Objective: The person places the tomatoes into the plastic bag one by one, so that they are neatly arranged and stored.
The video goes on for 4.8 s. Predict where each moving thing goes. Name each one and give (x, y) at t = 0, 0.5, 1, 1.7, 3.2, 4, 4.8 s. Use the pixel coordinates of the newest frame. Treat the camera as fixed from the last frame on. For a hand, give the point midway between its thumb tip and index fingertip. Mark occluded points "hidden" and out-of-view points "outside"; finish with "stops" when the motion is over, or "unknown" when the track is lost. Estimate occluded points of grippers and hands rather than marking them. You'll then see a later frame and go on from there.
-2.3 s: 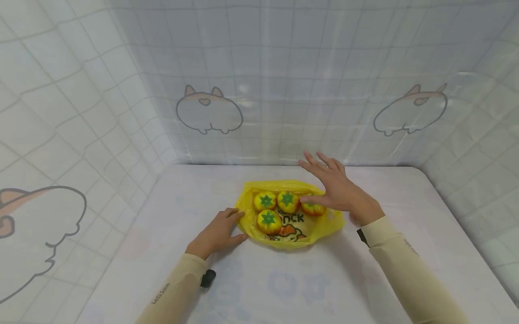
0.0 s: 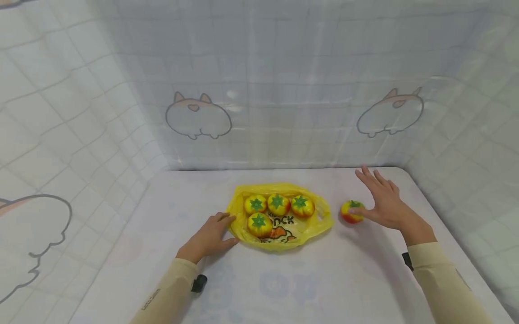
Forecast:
yellow-red tomato: (353, 212) (353, 212) (353, 212) (353, 212) (352, 209) (353, 200) (344, 194)
right hand: (349, 192) (364, 199) (356, 203) (349, 209) (344, 209) (345, 201) (336, 193)

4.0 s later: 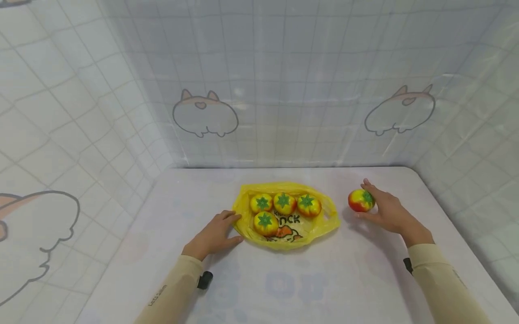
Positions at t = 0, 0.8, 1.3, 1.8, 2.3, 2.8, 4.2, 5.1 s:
yellow-red tomato: (362, 201) (353, 194) (344, 188) (339, 189) (329, 188) (318, 190) (293, 218) (292, 223)
right hand: (352, 201) (344, 193) (335, 189) (330, 188) (320, 188) (308, 190) (283, 220) (282, 223)

